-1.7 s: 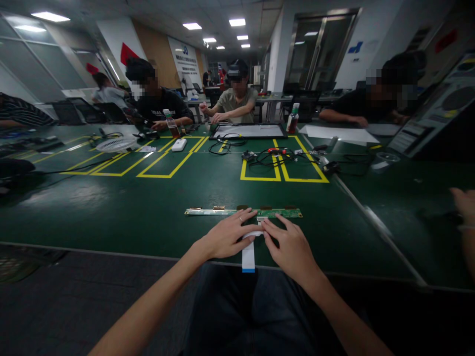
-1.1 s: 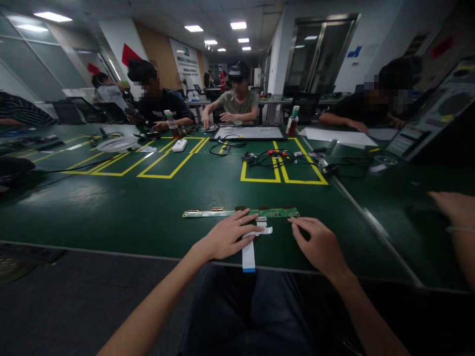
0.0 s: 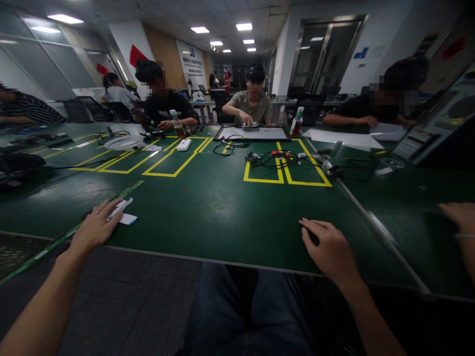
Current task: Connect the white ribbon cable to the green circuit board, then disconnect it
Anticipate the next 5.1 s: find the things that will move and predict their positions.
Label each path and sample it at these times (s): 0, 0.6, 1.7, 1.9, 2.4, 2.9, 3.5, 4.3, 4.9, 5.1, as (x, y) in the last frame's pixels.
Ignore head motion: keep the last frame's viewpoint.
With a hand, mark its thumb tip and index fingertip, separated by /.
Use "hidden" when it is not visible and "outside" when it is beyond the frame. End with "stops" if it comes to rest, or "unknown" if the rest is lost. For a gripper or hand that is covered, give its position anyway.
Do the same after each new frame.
long green circuit board: (88, 221) (84, 222) (87, 219) (87, 219) (87, 219) (87, 219) (87, 219) (128, 208) (238, 206) (244, 207)
white ribbon cable: (119, 213) (120, 213) (139, 212) (175, 210) (249, 235) (257, 238) (249, 242) stops
left hand: (122, 211)/(120, 201) (119, 208)/(114, 202) (146, 216)/(146, 207) (178, 222)/(181, 206) (247, 253)/(259, 229) (258, 259)/(269, 234) (188, 206)/(187, 190) (164, 200)/(158, 192) (253, 219)/(258, 205) (258, 221)/(264, 208)

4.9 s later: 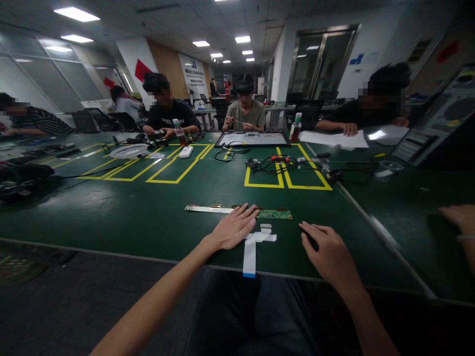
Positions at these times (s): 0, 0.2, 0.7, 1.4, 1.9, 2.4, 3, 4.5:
long green circuit board: (238, 211) (244, 212) (246, 217) stops
left hand: (253, 223)/(258, 210) (259, 226)/(264, 213) (254, 223)/(258, 214) (257, 234)/(262, 218) (256, 234)/(262, 222) (257, 233)/(263, 222) (258, 232)/(263, 223) (260, 236)/(264, 225)
right hand: (304, 235)/(299, 224) (305, 235)/(299, 224) (299, 239)/(288, 228) (267, 241)/(261, 230) (268, 238)/(260, 230) (268, 236)/(261, 227) (269, 236)/(264, 227) (275, 243)/(267, 233)

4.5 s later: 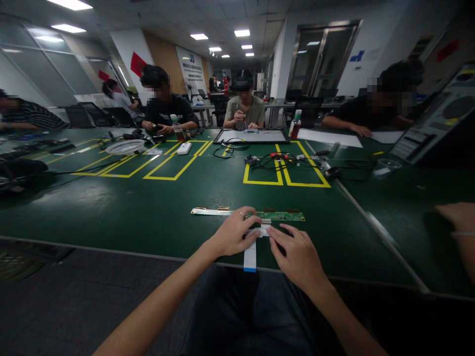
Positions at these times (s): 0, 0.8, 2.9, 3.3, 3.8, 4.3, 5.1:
long green circuit board: (248, 214) (246, 213) hidden (89, 225) stops
white ribbon cable: (252, 243) (251, 242) hidden (129, 217) (196, 214) (258, 240) (257, 241)
right hand: (274, 240)/(266, 230) (301, 234)/(295, 228) stops

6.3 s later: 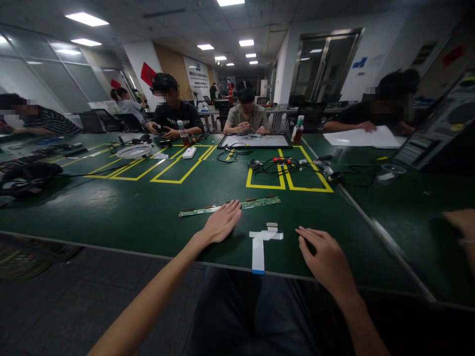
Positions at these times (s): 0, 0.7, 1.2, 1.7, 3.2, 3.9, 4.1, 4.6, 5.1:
long green circuit board: (231, 206) (259, 215) stops
left hand: (239, 213)/(241, 204) (264, 224)/(268, 214) (266, 230)/(270, 221) (268, 234)/(270, 222) (269, 240)/(271, 222) (269, 241)/(279, 231) (268, 241)/(276, 229) stops
right hand: (302, 239)/(295, 230) (300, 240)/(291, 231) (277, 240)/(268, 229) (279, 240)/(271, 227) stops

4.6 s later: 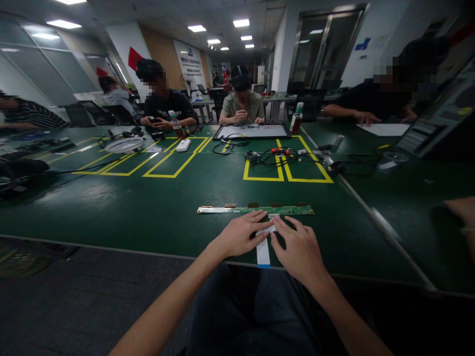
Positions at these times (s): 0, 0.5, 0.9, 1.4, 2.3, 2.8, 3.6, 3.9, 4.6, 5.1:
long green circuit board: (255, 210) (254, 210) (254, 210) (254, 210) (151, 212) (132, 215) (100, 221) stops
white ribbon cable: (263, 239) (265, 238) (265, 238) (266, 239) (177, 212) (161, 212) (135, 213) (138, 214) (253, 240) (255, 241)
left hand: (267, 235)/(275, 222) (268, 237)/(273, 220) (269, 237)/(275, 222) (268, 238)/(279, 223) (178, 212)/(182, 201) unknown
right hand: (276, 234)/(271, 219) (276, 233)/(272, 218) (275, 233)/(271, 217) (282, 227)/(273, 217) (303, 232)/(299, 220) stops

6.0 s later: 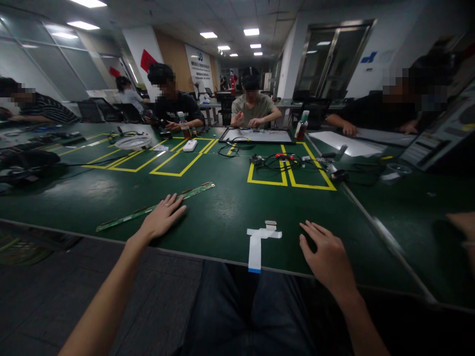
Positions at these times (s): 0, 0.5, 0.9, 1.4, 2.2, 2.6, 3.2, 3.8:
long green circuit board: (161, 205) (242, 211) (245, 212) (254, 215) stops
left hand: (184, 207)/(183, 197) (257, 232)/(259, 213) (259, 230)/(260, 217) (263, 236)/(269, 220) (261, 235)/(271, 222) (260, 237)/(269, 222) (258, 238)/(273, 232) (261, 238)/(274, 231)
right hand: (302, 237)/(301, 225) (294, 248)/(288, 234) (271, 243)/(267, 225) (273, 245)/(268, 227) (273, 239)/(267, 225) (274, 239)/(268, 224) (286, 235)/(269, 223) (307, 237)/(295, 227)

